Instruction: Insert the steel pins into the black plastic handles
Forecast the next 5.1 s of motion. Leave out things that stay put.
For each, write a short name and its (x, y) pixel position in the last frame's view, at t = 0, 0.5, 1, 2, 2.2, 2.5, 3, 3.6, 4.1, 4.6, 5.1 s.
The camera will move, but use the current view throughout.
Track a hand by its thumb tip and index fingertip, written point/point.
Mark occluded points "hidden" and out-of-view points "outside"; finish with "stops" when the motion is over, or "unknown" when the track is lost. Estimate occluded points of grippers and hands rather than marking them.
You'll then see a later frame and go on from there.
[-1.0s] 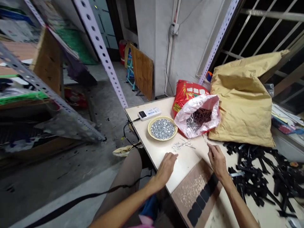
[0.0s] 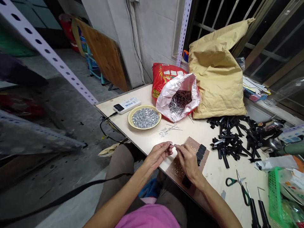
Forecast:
black plastic handle with steel pin: (177, 147) (179, 150) (181, 153) (181, 153) (182, 154) (182, 155) (184, 158) (205, 153) (194, 174) (197, 165) (196, 172)
left hand: (171, 143)/(171, 145) (174, 145)/(173, 146) (176, 149)/(175, 149) (179, 149)/(177, 151) (179, 150)/(178, 152) (180, 151)/(179, 153) (183, 153)/(181, 157) (181, 162)/(188, 153) (176, 163)/(187, 154) stops
right hand: (178, 149)/(172, 146) (179, 150)/(177, 151) (180, 153)/(179, 154) (181, 153)/(179, 155) (182, 154)/(180, 156) (183, 155)/(181, 159) (185, 158)/(181, 161) (207, 154)/(204, 156) (197, 170)/(193, 172) (199, 169)/(194, 171) (197, 172)/(193, 174)

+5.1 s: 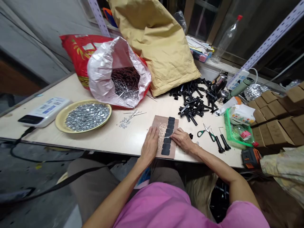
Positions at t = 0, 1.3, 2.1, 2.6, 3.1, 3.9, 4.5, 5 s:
black plastic handle with steel pin: (171, 137) (176, 120) (171, 130) (233, 179) hidden hidden hidden hidden
bunch of black plastic handles: hidden hidden hidden hidden (193, 119) (156, 130) (161, 133) (170, 137)
left hand: (151, 139)/(158, 128) (151, 138)/(159, 127) (151, 138)/(159, 127) (151, 139)/(158, 128) (151, 139)/(158, 129) (165, 128)/(167, 131) (164, 132)/(167, 133) (169, 141)/(175, 134)
right hand: (170, 136)/(169, 140) (176, 122)/(173, 126) (171, 131)/(170, 135) (233, 183)/(228, 179) (198, 122)/(196, 122) (184, 108)/(188, 107) (194, 102)/(198, 100) (171, 130)/(173, 126)

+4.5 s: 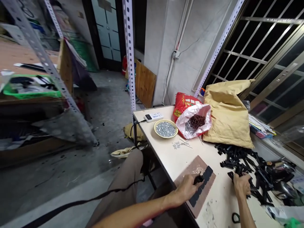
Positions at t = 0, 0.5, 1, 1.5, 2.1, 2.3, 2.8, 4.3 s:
bunch of black plastic handles: (198, 180) (208, 190) (187, 167) (191, 172) (190, 166) (190, 167) (190, 165) (178, 156)
left hand: (202, 181)/(203, 185) (207, 194)/(215, 191) (198, 176)/(197, 171) (202, 182)/(199, 180) (201, 175)/(197, 171) (198, 175)/(194, 170) (198, 171)/(194, 165) (182, 161)/(179, 161)
right hand: (237, 173)/(242, 173) (214, 185)/(213, 182) (192, 178)/(194, 165) (237, 190)/(233, 185) (205, 171)/(201, 170) (226, 167)/(220, 164) (207, 166)/(205, 163) (189, 153)/(186, 150)

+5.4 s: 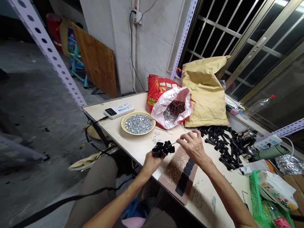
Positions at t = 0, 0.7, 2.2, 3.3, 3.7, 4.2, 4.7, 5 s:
bunch of black plastic handles: (162, 149) (158, 146) (165, 147) (165, 146) (163, 144) (160, 142) (160, 143) (164, 144)
left hand: (166, 154)/(164, 153) (163, 150)/(160, 151) (165, 150)/(164, 146) (172, 152)/(171, 149) (169, 149)/(167, 148) (167, 148)/(165, 148) (167, 148)/(164, 150) (163, 148)/(163, 143)
right hand: (180, 140)/(176, 142) (182, 131)/(180, 132) (170, 130)/(169, 133) (173, 139)/(174, 134) (175, 130)/(173, 127) (171, 129)/(169, 126) (172, 126)/(170, 127) (185, 132)/(181, 131)

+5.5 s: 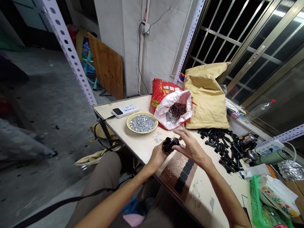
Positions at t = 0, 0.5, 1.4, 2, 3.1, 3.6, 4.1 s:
bunch of black plastic handles: (170, 145) (174, 143) (173, 137) (168, 136) (163, 141) (163, 136) (163, 141)
left hand: (169, 150)/(170, 147) (177, 148)/(175, 142) (173, 137)/(174, 132) (172, 134)/(171, 135) (168, 138)/(165, 139) (169, 135)/(165, 134) (167, 141)/(165, 141)
right hand: (176, 142)/(174, 133) (175, 139)/(169, 141) (172, 134)/(169, 135) (168, 137)/(168, 134) (179, 134)/(180, 135) (182, 135)/(182, 136) (182, 136)/(182, 137)

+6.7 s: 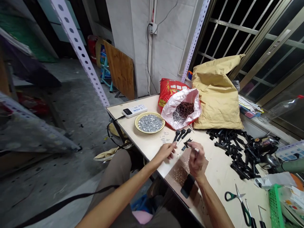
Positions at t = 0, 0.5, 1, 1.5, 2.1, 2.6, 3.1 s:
black plastic handle with steel pin: (195, 149) (192, 152) (187, 155) (187, 158) (187, 160) (187, 162) (203, 162)
left hand: (175, 140)/(177, 148) (159, 139)/(163, 140) (180, 150)/(178, 150) (185, 155)/(182, 155) (187, 157)/(183, 158) (187, 158)/(183, 159) (183, 162)/(184, 157)
right hand: (192, 149)/(190, 145) (188, 148)/(185, 146) (185, 154)/(180, 152) (187, 158)/(184, 158) (186, 160)/(183, 160) (187, 161)/(183, 161) (202, 161)/(199, 162)

